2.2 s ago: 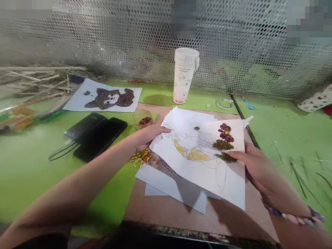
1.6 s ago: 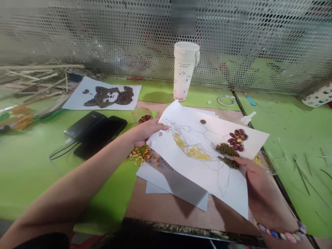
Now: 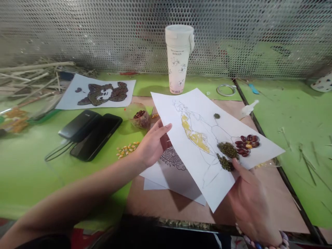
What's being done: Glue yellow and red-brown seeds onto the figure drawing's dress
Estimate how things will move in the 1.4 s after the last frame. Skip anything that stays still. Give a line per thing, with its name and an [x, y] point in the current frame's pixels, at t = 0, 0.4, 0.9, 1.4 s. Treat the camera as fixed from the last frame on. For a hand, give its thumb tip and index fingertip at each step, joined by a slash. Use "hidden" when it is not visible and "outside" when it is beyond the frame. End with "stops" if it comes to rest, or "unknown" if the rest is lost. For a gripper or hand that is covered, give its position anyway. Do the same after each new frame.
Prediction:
figure drawing sheet with seeds: [210, 140] [197, 141] [192, 142] [198, 140]
left hand: [173, 124]/[174, 119] [169, 124]/[172, 119] [178, 128]/[181, 115] [176, 132]/[179, 120]
right hand: [233, 155]/[234, 146] [218, 161]/[220, 148] [209, 162]/[212, 148] [225, 158]/[222, 144]

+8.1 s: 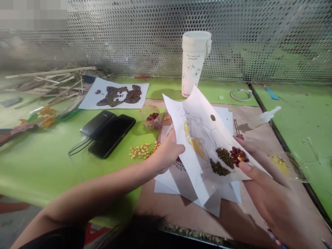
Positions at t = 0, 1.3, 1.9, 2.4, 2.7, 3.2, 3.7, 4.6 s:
figure drawing sheet with seeds: [205, 144] [210, 143] [215, 136] [205, 154] [205, 153] [201, 154] stops
left hand: [186, 152]/[191, 130] [185, 151]/[188, 137] [184, 141]/[188, 137] unknown

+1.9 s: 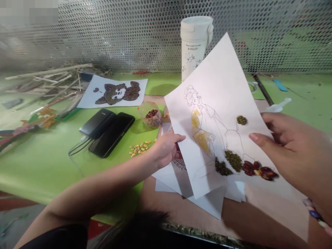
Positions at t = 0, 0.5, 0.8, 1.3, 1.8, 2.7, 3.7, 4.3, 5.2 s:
figure drawing sheet with seeds: [218, 131] [207, 150] [207, 150] [204, 151] stops
small glue bottle: [275, 109] [275, 109] [275, 109] [275, 109] [275, 109] [275, 109] [275, 109] [275, 109] [312, 105]
right hand: [253, 134]/[247, 123] [237, 143]/[231, 136] [256, 135]/[252, 135] unknown

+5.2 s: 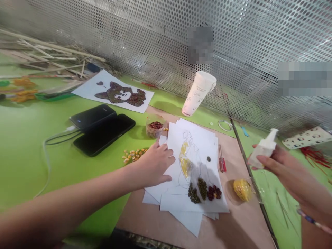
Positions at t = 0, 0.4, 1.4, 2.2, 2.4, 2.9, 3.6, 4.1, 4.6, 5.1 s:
small glue bottle: [262, 151] [214, 150] [204, 152] stops
left hand: [172, 178]/[169, 164] [173, 177]/[171, 168] [176, 171]/[175, 167] [174, 179]/[175, 168] stops
right hand: [252, 154]/[251, 151] [208, 151]/[212, 150] [195, 150]/[197, 146] [192, 149]/[195, 146] [192, 149]/[194, 146] [192, 149]/[194, 147] [194, 147]/[197, 147] stops

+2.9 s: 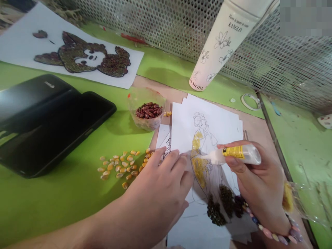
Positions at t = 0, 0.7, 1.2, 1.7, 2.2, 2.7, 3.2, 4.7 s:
right hand: [222, 154]/[225, 150] [226, 151]/[229, 150] [224, 150]/[228, 151] [222, 151]/[229, 150] [222, 150]/[230, 151] [223, 150]/[233, 153] [224, 150]/[227, 146] [221, 152]/[222, 148]

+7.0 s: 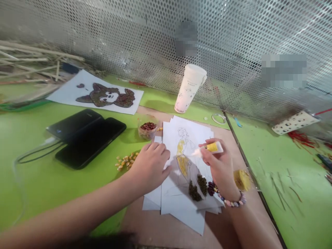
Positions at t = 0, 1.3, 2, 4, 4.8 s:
small glue bottle: [209, 149] [220, 158] [247, 126] [234, 144] [234, 144]
clear cup of yellow seeds: [244, 181] [244, 181] [244, 181] hidden [201, 171]
left hand: [169, 163]/[165, 161] [157, 148]/[162, 144] [158, 150]/[161, 146] [171, 166]/[177, 159] [177, 176]/[182, 160]
right hand: [200, 147]/[206, 144] [203, 157]/[211, 151] [243, 122]/[239, 121] unknown

